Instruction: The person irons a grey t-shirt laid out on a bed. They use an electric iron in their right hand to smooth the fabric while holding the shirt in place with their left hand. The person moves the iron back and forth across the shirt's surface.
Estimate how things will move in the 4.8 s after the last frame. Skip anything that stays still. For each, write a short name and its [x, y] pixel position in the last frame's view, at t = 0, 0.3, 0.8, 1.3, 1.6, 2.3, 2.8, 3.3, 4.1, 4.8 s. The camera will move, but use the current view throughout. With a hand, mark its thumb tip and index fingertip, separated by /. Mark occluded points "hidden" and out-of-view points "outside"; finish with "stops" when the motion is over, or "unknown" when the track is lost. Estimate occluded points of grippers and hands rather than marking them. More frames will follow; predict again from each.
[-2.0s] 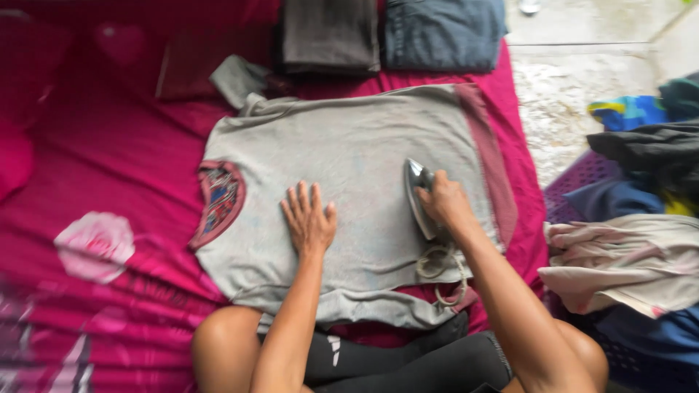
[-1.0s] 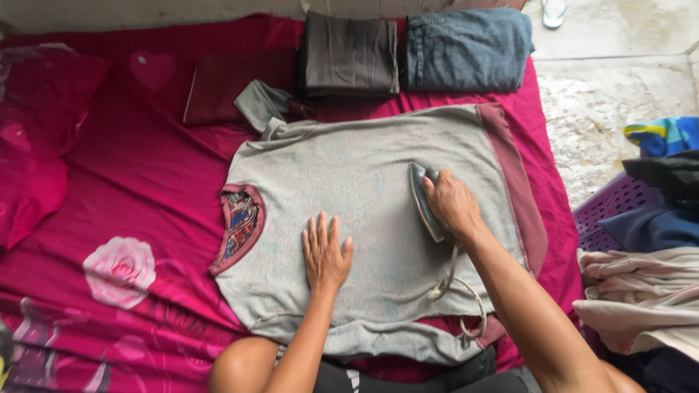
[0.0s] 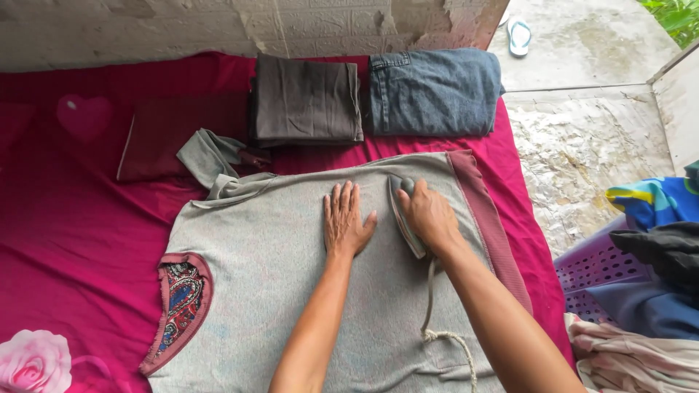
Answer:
grey electric iron: [408, 216] [451, 257] [319, 297] [398, 253] [439, 277] [247, 322] [181, 318] [180, 357] [265, 355] [336, 283]
left hand: [375, 212]/[357, 186] [345, 223]/[322, 202] [260, 276]/[247, 256] [259, 278]/[247, 257] [263, 284]/[244, 263] [171, 327]/[161, 333] [158, 340]/[161, 341] [136, 359]/[134, 355] [154, 351]/[151, 345] [263, 312]/[241, 290]
right hand: [400, 192]/[417, 200] [440, 233]/[459, 240] [301, 278]/[324, 274] [387, 229]/[408, 234] [427, 254]/[452, 258] [220, 309]/[251, 295] [149, 312]/[176, 292] [147, 353]/[175, 329] [241, 346]/[269, 326] [317, 264]/[343, 263]

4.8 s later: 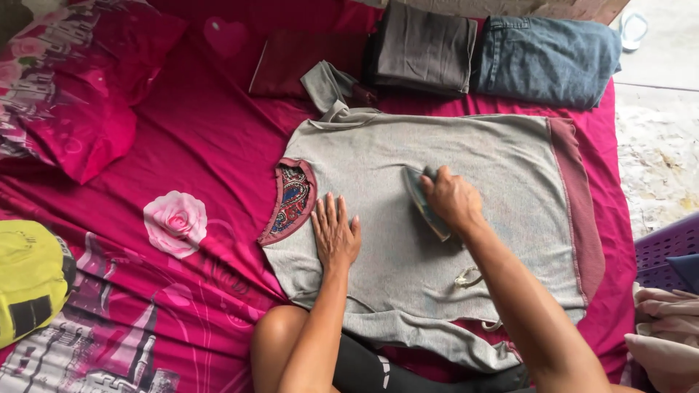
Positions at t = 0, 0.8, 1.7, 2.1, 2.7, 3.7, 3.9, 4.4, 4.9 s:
grey electric iron: [430, 203] [474, 205] [565, 242] [590, 270] [552, 195] [536, 193] [460, 191] [530, 168] [546, 210]
left hand: [357, 218]/[341, 198] [408, 215]/[395, 193] [399, 227]/[391, 205] [396, 229]/[387, 208] [460, 183]/[453, 163] [398, 172]/[387, 151] [394, 183]/[382, 162] [394, 183]/[383, 162] [398, 198]/[385, 178]
right hand: [420, 182]/[438, 189] [473, 182]/[487, 190] [571, 215]/[591, 230] [607, 245]/[620, 258] [546, 176]/[564, 182] [534, 182]/[552, 179] [453, 184]/[466, 177] [532, 146]/[552, 153] [547, 188]/[566, 198]

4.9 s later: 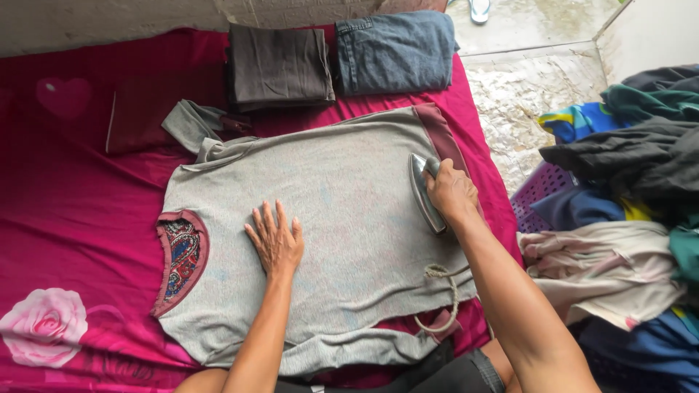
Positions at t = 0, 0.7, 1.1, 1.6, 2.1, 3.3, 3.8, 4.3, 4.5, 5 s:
grey electric iron: [430, 193] [343, 251] [416, 230] [407, 235] [393, 225] [415, 215] [414, 216] [388, 230] [393, 229] [418, 224]
left hand: [295, 220]/[278, 203] [291, 267]/[276, 247] [295, 267]/[275, 248] [300, 266]/[276, 249] [330, 249]/[312, 228] [329, 255]/[310, 230] stops
right hand: [424, 173]/[444, 177] [327, 250]/[338, 239] [404, 216]/[424, 215] [384, 215]/[402, 225] [385, 201]/[399, 209] [415, 187]/[425, 198] [409, 192]/[421, 202] [378, 209]/[390, 217] [382, 207]/[395, 216] [416, 198]/[426, 210]

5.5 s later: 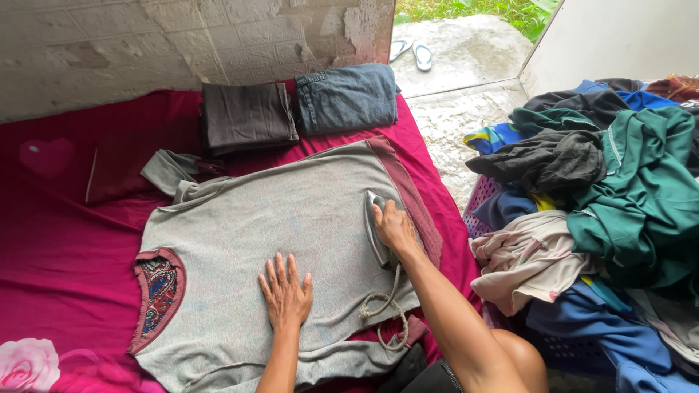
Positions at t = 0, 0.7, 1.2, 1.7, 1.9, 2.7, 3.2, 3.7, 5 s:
grey electric iron: [378, 227] [375, 215] [367, 186] [399, 212] [397, 222] [369, 238] [352, 243] [351, 214] [412, 221]
left hand: [309, 277]/[288, 255] [320, 228]/[309, 210] [316, 209]/[303, 193] [314, 249]/[298, 228] [310, 256]/[295, 234] [268, 277]/[246, 262] [302, 262]/[281, 242] [302, 254]/[281, 235] [321, 254]/[302, 234]
right hand: [375, 204]/[386, 215] [367, 190]/[380, 200] [361, 161]/[373, 171] [399, 187]/[410, 198] [391, 197]/[405, 205] [363, 216]/[372, 221] [341, 221]/[355, 228] [341, 196]/[354, 203] [412, 193]/[424, 205]

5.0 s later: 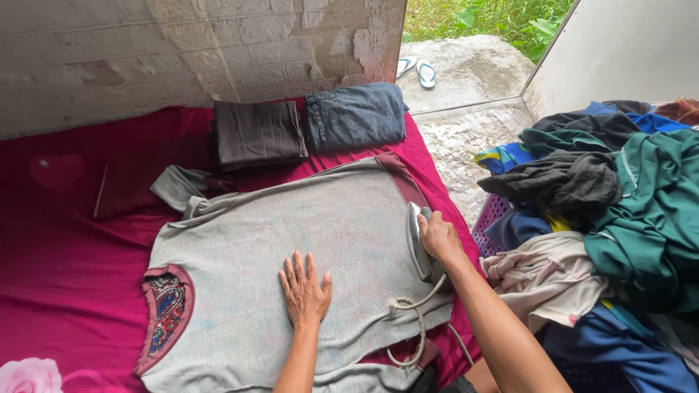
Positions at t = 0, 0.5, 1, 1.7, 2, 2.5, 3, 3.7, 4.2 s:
grey electric iron: [421, 241] [366, 259] [342, 284] [389, 289] [369, 294] [402, 279] [416, 263] [370, 257] [411, 237]
left hand: [327, 275]/[307, 253] [306, 299]/[286, 280] [272, 319]/[256, 301] [278, 315]/[257, 300] [300, 313]/[282, 292] [301, 313]/[281, 292] [337, 277]/[321, 256] [328, 284]/[310, 265] [330, 286]/[310, 266]
right hand: [421, 214]/[432, 225] [352, 239]/[364, 246] [338, 280]/[340, 270] [388, 287]/[398, 281] [361, 297]/[376, 284] [392, 279]/[407, 271] [406, 258]/[422, 251] [353, 243]/[369, 243] [408, 214]/[419, 220]

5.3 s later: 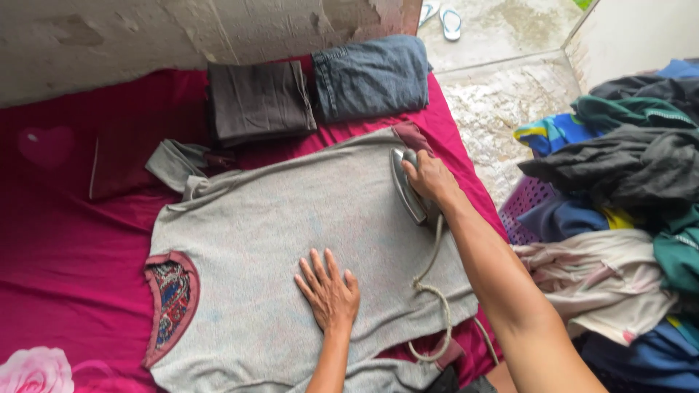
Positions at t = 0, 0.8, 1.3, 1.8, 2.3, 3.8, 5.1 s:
grey electric iron: [412, 187] [416, 178] [446, 223] [330, 258] [425, 236] [385, 237] [434, 230]
left hand: [348, 275]/[328, 254] [342, 236]/[323, 216] [303, 252]/[286, 232] [274, 285]/[253, 268] [272, 287]/[251, 270] [257, 278]/[240, 259] [279, 286]/[263, 266]
right hand: [404, 161]/[418, 166] [414, 152]/[430, 158] [436, 200]/[453, 202] [318, 241]/[334, 236] [419, 215]/[438, 216] [372, 219]/[391, 218] [430, 204]/[450, 209]

